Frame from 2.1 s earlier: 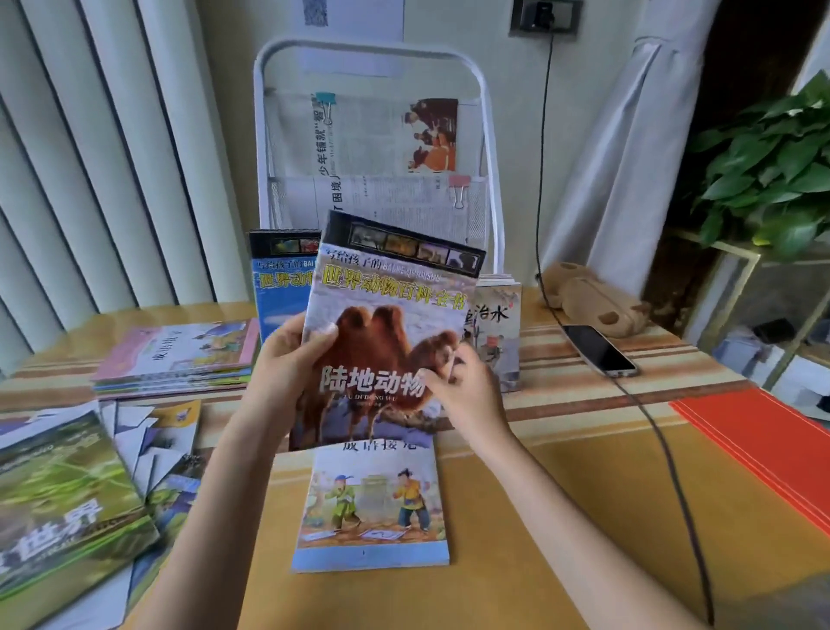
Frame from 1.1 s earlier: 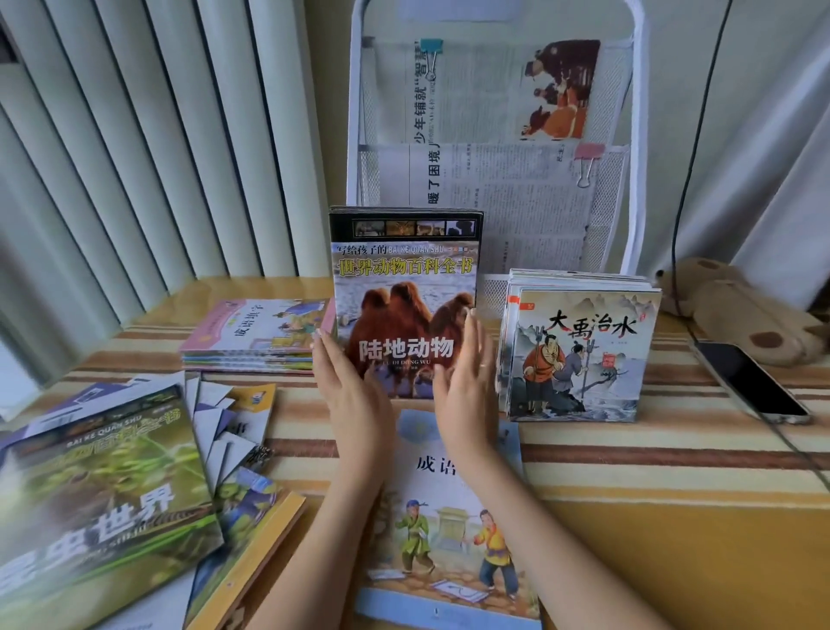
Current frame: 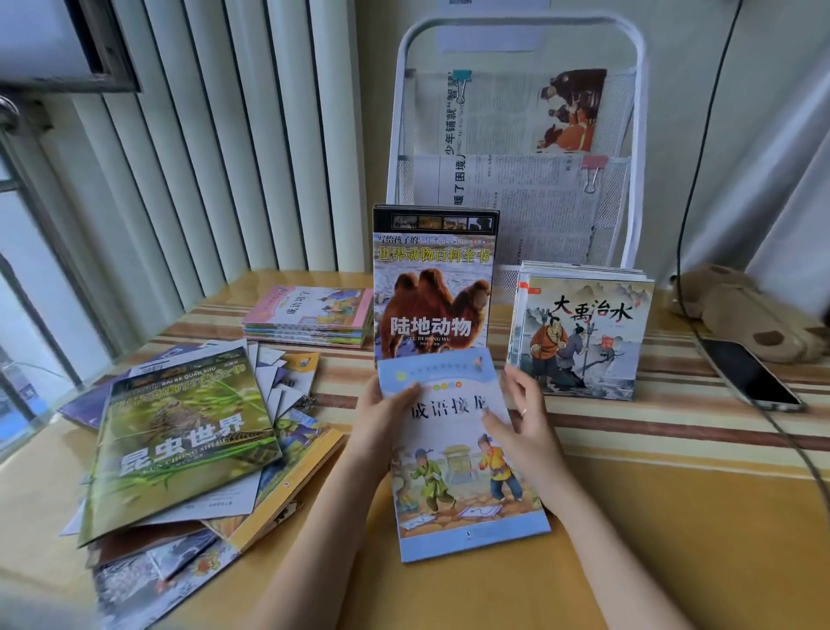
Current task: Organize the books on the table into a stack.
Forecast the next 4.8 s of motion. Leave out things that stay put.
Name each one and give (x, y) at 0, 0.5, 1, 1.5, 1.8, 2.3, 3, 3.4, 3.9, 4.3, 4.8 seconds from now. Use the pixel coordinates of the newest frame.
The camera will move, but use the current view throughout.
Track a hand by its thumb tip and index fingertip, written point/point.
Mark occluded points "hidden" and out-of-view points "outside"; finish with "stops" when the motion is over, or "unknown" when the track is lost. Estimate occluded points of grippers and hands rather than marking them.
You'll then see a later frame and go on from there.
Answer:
blue idiom book: (456, 451) (277, 327) (312, 309) (317, 306) (315, 318) (310, 314) (242, 246) (414, 289) (522, 411) (517, 388) (527, 437)
stack of idiom books with pink cover: (309, 314) (309, 314) (309, 314) (318, 326) (315, 334) (316, 343) (241, 212) (393, 271) (542, 414) (526, 381) (530, 504)
left hand: (417, 387)/(410, 375) (214, 312)/(190, 317) (293, 310)/(243, 325) (322, 336)/(257, 295) (291, 334)/(245, 296) (288, 326)/(237, 301) (236, 238)/(253, 250) (400, 284)/(387, 265) (523, 402)/(476, 346) (518, 361)/(471, 342) (506, 470)/(525, 483)
right hand: (478, 415)/(495, 368) (311, 346)/(336, 296) (349, 301)/(357, 288) (315, 283)/(336, 287) (306, 278)/(335, 300) (288, 271)/(322, 310) (230, 208)/(288, 226) (480, 253)/(466, 291) (593, 365)/(587, 346) (540, 337)/(546, 326) (469, 400)/(493, 396)

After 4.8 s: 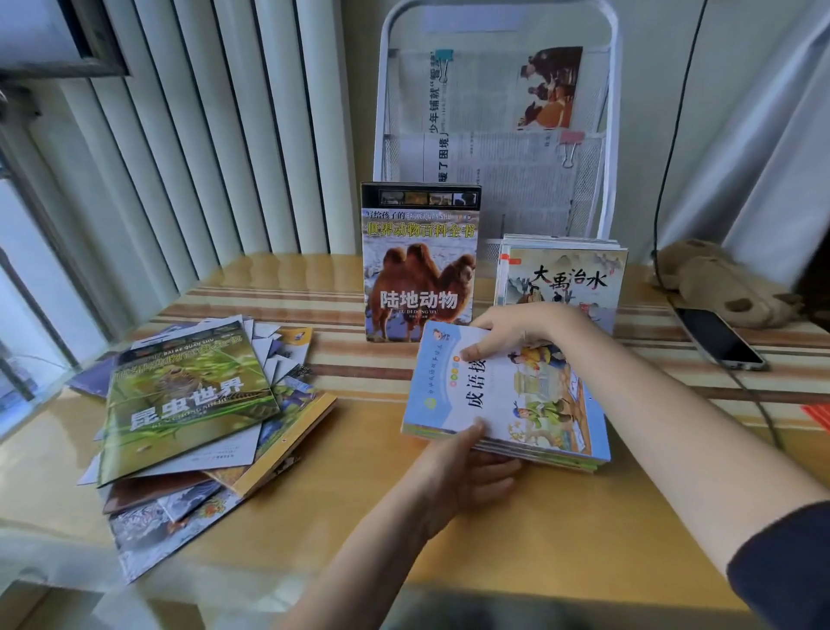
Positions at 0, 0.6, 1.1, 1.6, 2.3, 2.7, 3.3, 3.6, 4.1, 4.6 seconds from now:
stack of idiom books with pink cover: (503, 442) (497, 438) (457, 429) stops
green insect book: (185, 394) (185, 394) (185, 394) (208, 382) (330, 234) (417, 265) (421, 259) stops
Kong Rong picture booklets bunch: hidden hidden hidden hidden (193, 391) (193, 391) (193, 391) (193, 391) (209, 389) (215, 421)
left hand: (486, 421)/(504, 433) (445, 344)/(437, 337) (340, 326)/(339, 317) (184, 393)/(149, 381) (297, 293)/(269, 258) (369, 334)/(351, 281) (363, 345)/(352, 289) (260, 345)/(249, 326) (198, 383)/(172, 382) (194, 377)/(183, 389)
right hand: (452, 360)/(476, 360) (447, 360)/(436, 337) (361, 333)/(361, 313) (255, 380)/(268, 351) (383, 256)/(394, 252) (453, 293)/(466, 286) (440, 295)/(439, 296) (309, 326)/(313, 313) (234, 365)/(243, 342) (249, 408)/(260, 401)

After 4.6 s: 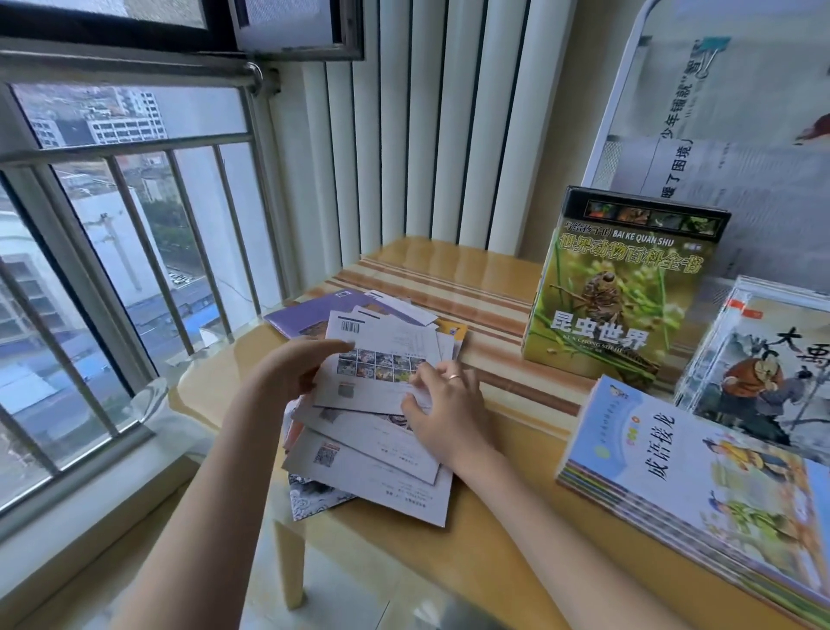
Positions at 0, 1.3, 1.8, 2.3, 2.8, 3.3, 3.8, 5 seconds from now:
Kong Rong picture booklets bunch: (376, 396) (496, 288) (525, 321) (815, 379) (795, 379) stops
bird book with purple back: (309, 316) (309, 316) (309, 316) (309, 316) (309, 316) (309, 316) (309, 316) (459, 287)
left hand: (365, 349)/(349, 354) (412, 261)/(414, 272) (478, 312)/(464, 270) (716, 367)/(717, 315) (690, 400)/(695, 320) (684, 397)/(673, 326) (666, 398)/(656, 403) (448, 272)/(413, 302)
right hand: (407, 394)/(415, 389) (511, 318)/(511, 299) (546, 309)/(566, 314) outside (827, 397)/outside outside (693, 420)/(684, 409) (448, 322)/(476, 268)

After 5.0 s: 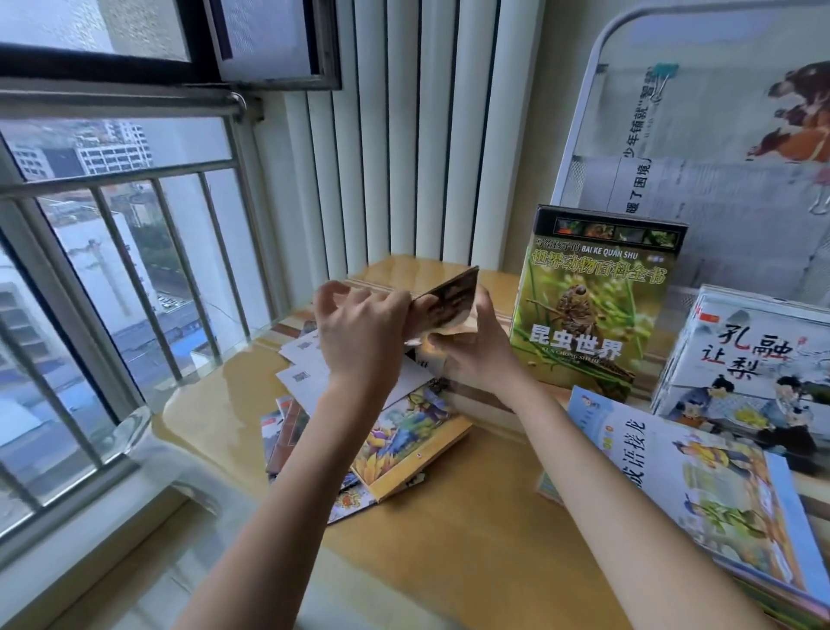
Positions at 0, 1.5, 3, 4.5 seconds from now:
bird book with purple back: (434, 305) (587, 303) (601, 294) (601, 294)
Pangu picture booklets bunch: (331, 370) (331, 370) (413, 308) (681, 366)
left hand: (422, 292)/(390, 322) (513, 373)/(490, 323) (346, 313)/(303, 293) (606, 335)/(611, 352)
right hand: (427, 339)/(453, 286) (603, 344)/(596, 314) (449, 323)/(452, 325) (727, 406)/(747, 388)

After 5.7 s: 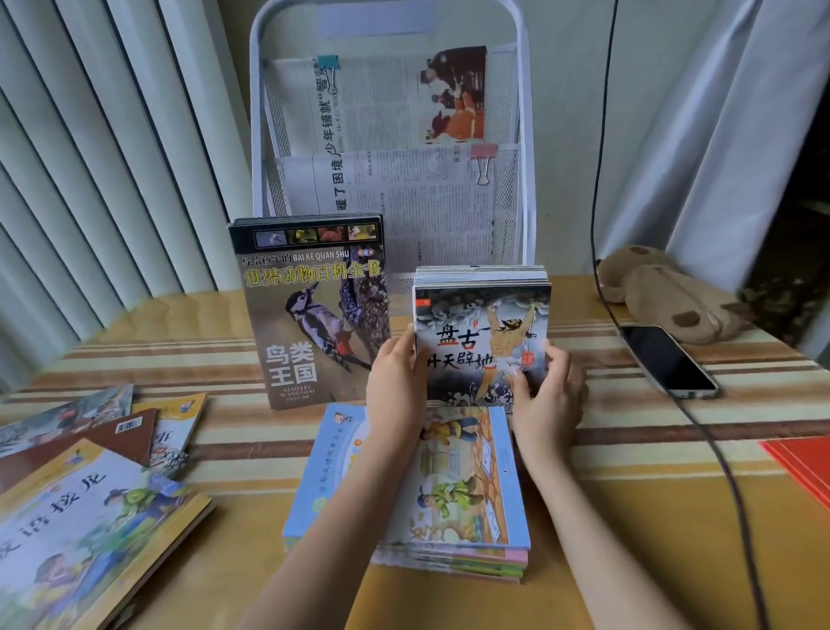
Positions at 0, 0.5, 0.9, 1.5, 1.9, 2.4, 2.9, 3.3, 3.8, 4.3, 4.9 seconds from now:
yellow idiom chain book: (84, 539) (84, 539) (82, 539) (97, 485) (287, 350) (416, 461) (401, 465) stops
lion book with brown tiger back: (91, 444) (91, 444) (91, 444) (91, 444) (91, 444) (91, 444) (91, 444) (45, 537) (48, 499) (313, 255) (321, 306)
left hand: (418, 345)/(412, 322) (298, 372)/(304, 359) (54, 505)/outside (71, 471)/outside (278, 396)/(258, 378) (391, 483)/(415, 540) (75, 448)/(84, 448) outside (29, 491)/(22, 516) (239, 357)/(209, 330) (295, 383)/(251, 346)
right hand: (518, 373)/(542, 350) (459, 381)/(435, 385) (124, 517)/(167, 450) (147, 432)/(155, 441) (356, 340)/(357, 340) (445, 395)/(420, 387) (231, 410)/(198, 396) (180, 488)/(108, 474) (171, 437)/(116, 428) (350, 269)/(374, 294) (357, 333)/(374, 276)

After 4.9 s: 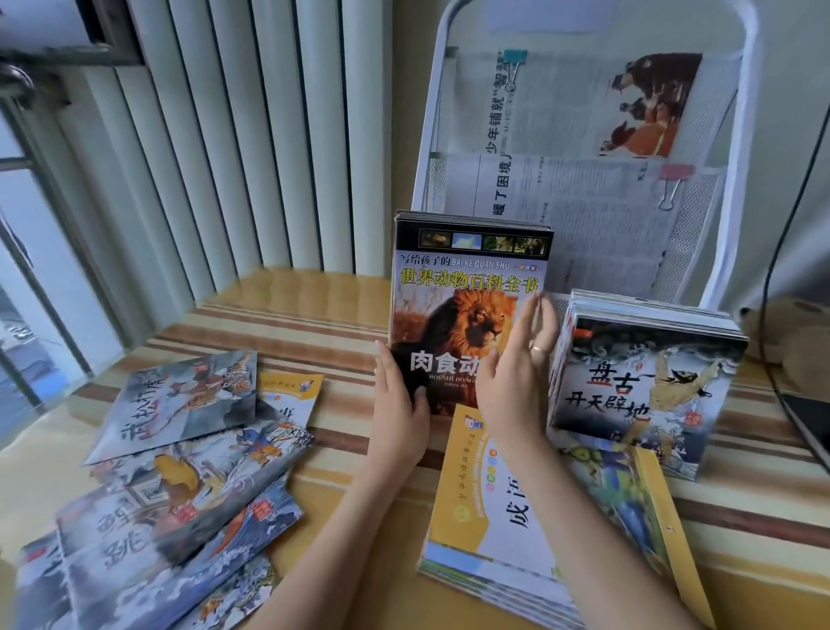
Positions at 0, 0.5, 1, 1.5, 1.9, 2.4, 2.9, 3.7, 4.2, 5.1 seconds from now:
lion book with brown tiger back: (467, 314) (433, 345) stops
Wu Song picture booklets bunch: (175, 500) (175, 500) (205, 498) (222, 507) (225, 502) (224, 505) (216, 508) (281, 445) (553, 315) (621, 377)
left hand: (417, 386)/(381, 340) (267, 436)/(237, 399) (37, 537)/outside (87, 531)/(105, 510) (143, 534)/(91, 487) (140, 529)/(110, 492) (143, 504)/(113, 469) (243, 457)/(192, 419) (476, 373)/(456, 301) (587, 426)/(539, 358)
right hand: (497, 349)/(532, 293) (364, 365)/(333, 342) (211, 435)/(220, 399) (225, 472)/(248, 439) (197, 541)/(260, 453) (220, 513)/(248, 453) (216, 513)/(228, 439) (304, 427)/(310, 404) (611, 316)/(626, 312) (680, 396)/(738, 372)

